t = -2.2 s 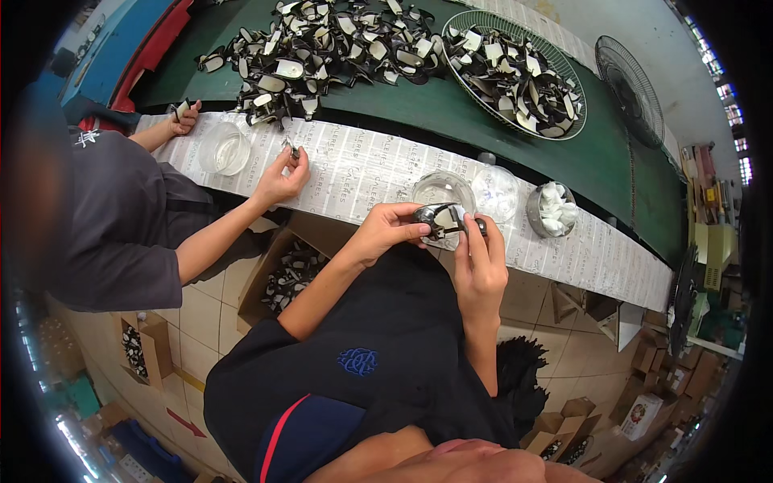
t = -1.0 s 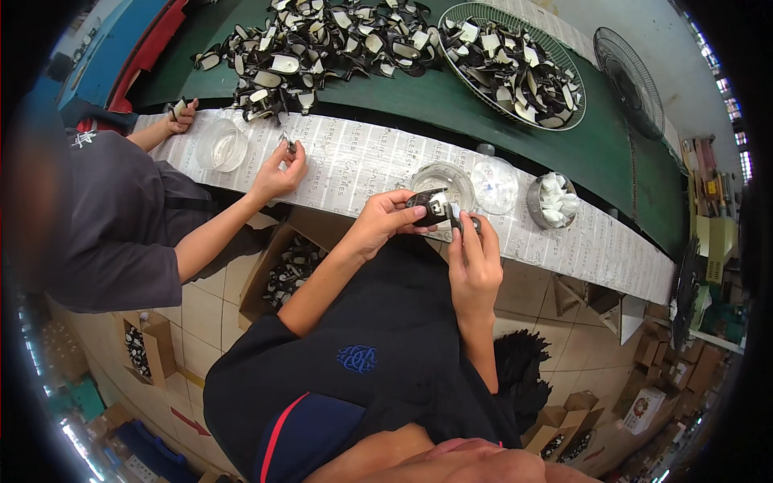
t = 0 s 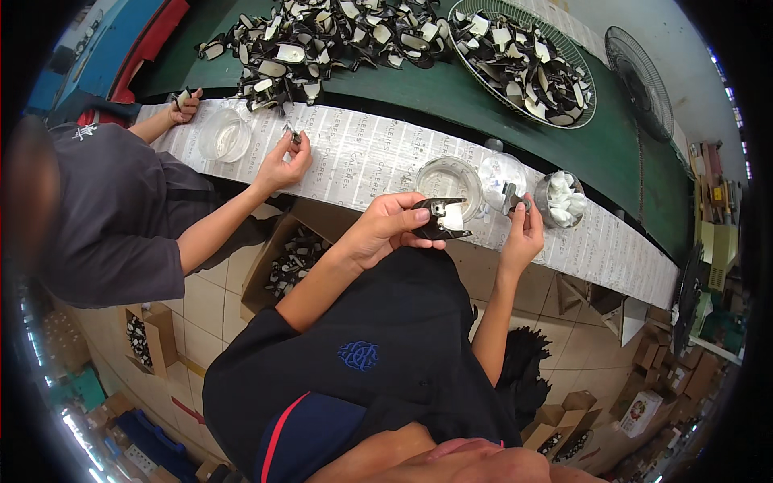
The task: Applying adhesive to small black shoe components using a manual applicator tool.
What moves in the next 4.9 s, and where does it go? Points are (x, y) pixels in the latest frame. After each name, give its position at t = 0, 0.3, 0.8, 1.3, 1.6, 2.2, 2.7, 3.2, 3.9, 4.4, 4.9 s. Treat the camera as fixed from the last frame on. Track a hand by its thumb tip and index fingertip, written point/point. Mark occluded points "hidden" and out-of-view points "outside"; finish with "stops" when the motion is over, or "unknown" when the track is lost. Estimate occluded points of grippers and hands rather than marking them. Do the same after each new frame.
black shoe heel component with white inside: (440, 219) (448, 226) (446, 237) (363, 151) (369, 155) (380, 151) (485, 240) (492, 265) (490, 272) (492, 272) (489, 251)
left hand: (425, 209)/(438, 211) (432, 214)/(445, 219) (425, 222)/(444, 230) (364, 154)/(367, 147) (368, 157)/(371, 151) (369, 154)/(379, 148) (454, 221)/(477, 224) (472, 238)/(484, 250) (477, 249)/(492, 261) (476, 233)/(491, 260) (461, 238)/(486, 231)
right hand: (522, 205)/(526, 195) (527, 209)/(529, 198) (533, 215)/(535, 202) (540, 213)/(539, 199) (539, 213)/(539, 200) (536, 215)/(536, 203) (530, 214)/(532, 201) stops

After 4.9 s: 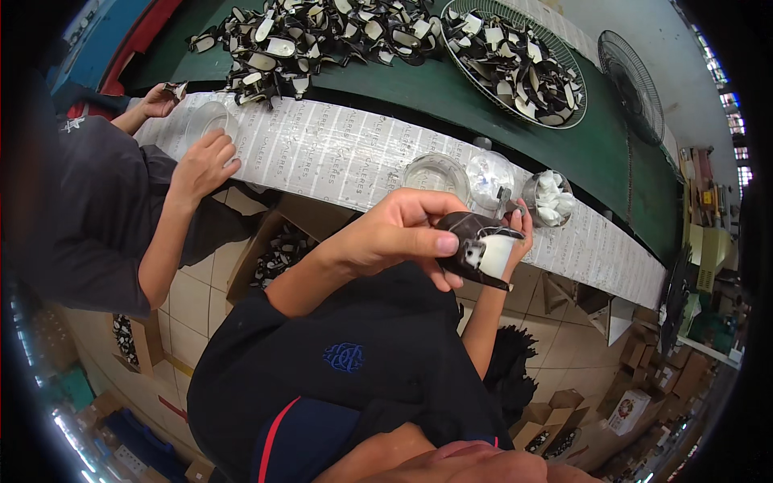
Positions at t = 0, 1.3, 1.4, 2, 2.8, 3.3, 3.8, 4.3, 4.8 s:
small dark adhesive applicator tool: (507, 205) (505, 206) (505, 205) (506, 207) (491, 313) (482, 317) (484, 323) (513, 296) (505, 255)
black shoe heel component with white inside: (477, 249) (464, 289) (464, 288) (461, 303) (436, 322) (435, 323) (437, 303) (519, 118) hidden
left hand: (449, 235)/(474, 228) (431, 298)/(454, 273) (429, 298)/(454, 274) (422, 311)/(451, 291) (436, 297)/(459, 317) (442, 294)/(462, 311) (446, 275)/(465, 296) (516, 116)/(519, 107) (370, 90)/(364, 81)
right hand: (518, 212)/(519, 200) (517, 214)/(520, 201) (517, 214)/(520, 201) (517, 215)/(519, 203) (497, 337)/(473, 331) (486, 340)/(456, 336) (491, 346)/(478, 343) (526, 303)/(532, 280) (518, 259)/(518, 254)

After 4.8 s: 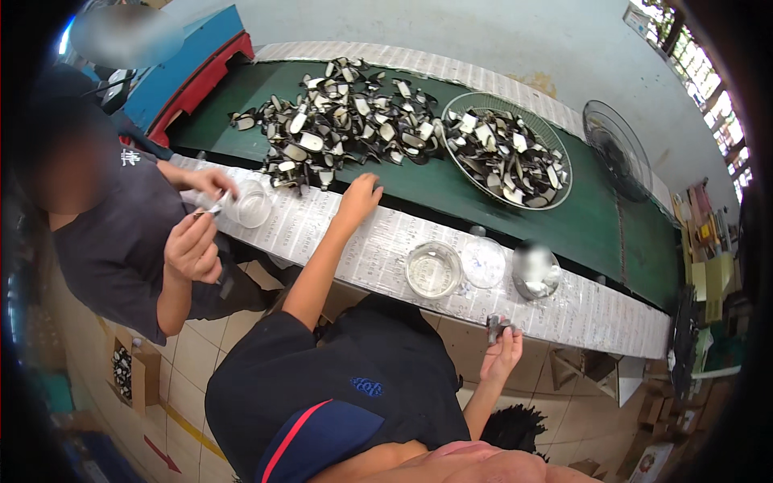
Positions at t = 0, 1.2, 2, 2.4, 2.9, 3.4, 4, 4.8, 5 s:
small dark adhesive applicator tool: (498, 327) (510, 276) (439, 297) (439, 298) (437, 300) (434, 308) (442, 297) (456, 289) (457, 294)
black shoe heel component with white inside: hidden (364, 207) (399, 278) (417, 288) stops
left hand: (383, 187)/(379, 178) (358, 197)/(372, 202) (394, 285)/(400, 281) (411, 294)/(419, 289) (412, 294)/(420, 290) (409, 292)/(416, 292) (415, 298)/(423, 293) (415, 299)/(419, 297) (411, 293)/(419, 292)
right hand: (510, 330)/(510, 326) (517, 286)/(523, 277) (448, 302)/(453, 286) (437, 306)/(440, 292) (432, 311)/(435, 296) (439, 317)/(444, 301) (440, 308)/(442, 294) (455, 303)/(460, 286) (462, 305)/(469, 290)

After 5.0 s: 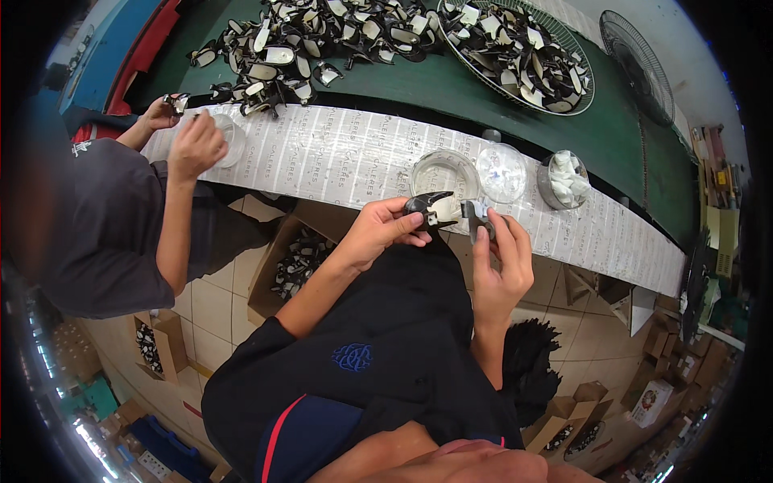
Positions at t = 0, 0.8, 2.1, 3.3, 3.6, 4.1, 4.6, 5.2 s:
small dark adhesive applicator tool: (477, 217) (458, 221) (509, 214) (512, 210) (511, 211) (509, 214) (514, 216) (512, 226)
black shoe heel component with white inside: (430, 210) (427, 210) (436, 220) (445, 254) (444, 258) (448, 263) (449, 264) (472, 206)
left hand: (420, 216)/(429, 213) (420, 209)/(432, 210) (416, 210)/(435, 214) (419, 254)/(434, 255) (418, 262)/(437, 255) (426, 276)/(436, 267) (431, 261)/(443, 263) (463, 200)/(469, 210)
right hand: (484, 230)/(493, 212) (457, 234)/(466, 214) (514, 221)/(524, 205) (519, 210)/(524, 199) unknown

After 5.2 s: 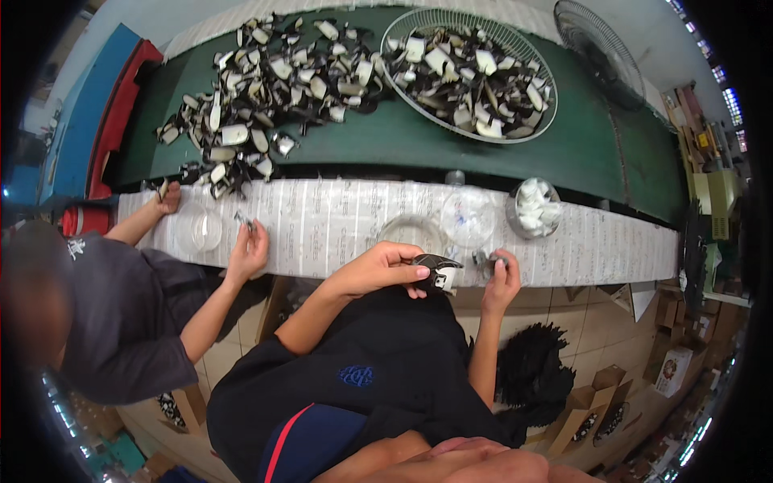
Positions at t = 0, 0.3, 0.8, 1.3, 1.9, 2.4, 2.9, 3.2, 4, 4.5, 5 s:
small dark adhesive applicator tool: (487, 264) (490, 266) (489, 261) (496, 254) (498, 252) (495, 258) (495, 251) (481, 260) (422, 288) (419, 292) (432, 292)
black shoe heel component with white inside: (435, 273) (452, 142) hidden hidden hidden hidden hidden hidden hidden hidden hidden
black shoe heel component with white inside: hidden hidden hidden hidden (264, 92) (339, 227) (334, 232) (372, 255) (402, 269) stops
left hand: (424, 270)/(433, 275) (442, 135)/(439, 151) (346, 66)/(334, 66) (311, 103)/(310, 102) (291, 102)/(282, 95) (338, 227)/(330, 218) (333, 237)/(327, 222) (357, 259)/(359, 245) (397, 282)/(399, 260) stops
right hand: (501, 262)/(498, 254) (504, 265)/(501, 257) (501, 261)/(498, 252) (509, 258)/(506, 248) (512, 251)/(509, 240) (507, 257)/(506, 246) (509, 254)/(508, 242) (498, 261)/(496, 247) (423, 298)/(426, 288) (426, 301)/(429, 288) (438, 302)/(443, 290)

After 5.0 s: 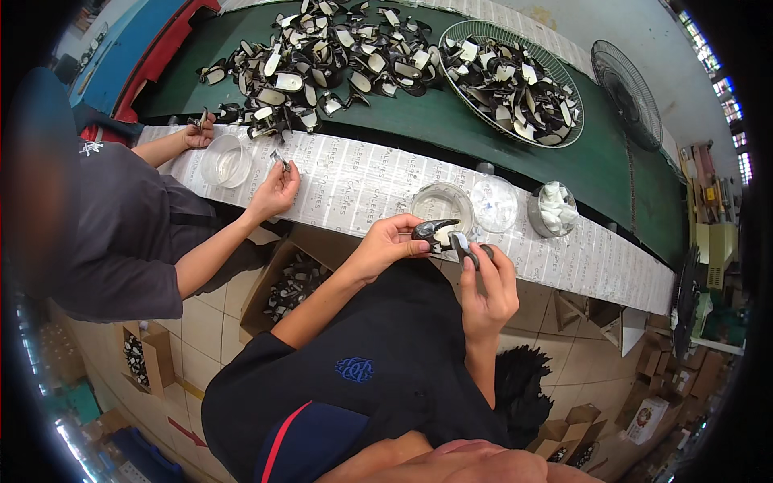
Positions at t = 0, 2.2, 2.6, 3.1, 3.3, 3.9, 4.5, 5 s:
small dark adhesive applicator tool: (465, 249) (471, 239) (504, 234) (517, 234) (516, 235) stops
black shoe heel component with white inside: (434, 234) (436, 232) (436, 232) (434, 228) (448, 234) (452, 240) (487, 111) hidden
left hand: (426, 244)/(429, 230) (428, 237)/(430, 230) (426, 234)/(429, 230) (421, 225)/(426, 224) (436, 229)/(440, 229) (439, 236)/(444, 233) (476, 106)/(481, 104) (424, 66)/(409, 51)
right hand: (469, 261)/(477, 246) (468, 250)/(477, 237) (510, 238)/(517, 227) (529, 235)/(526, 229) (528, 237)/(526, 229) stops

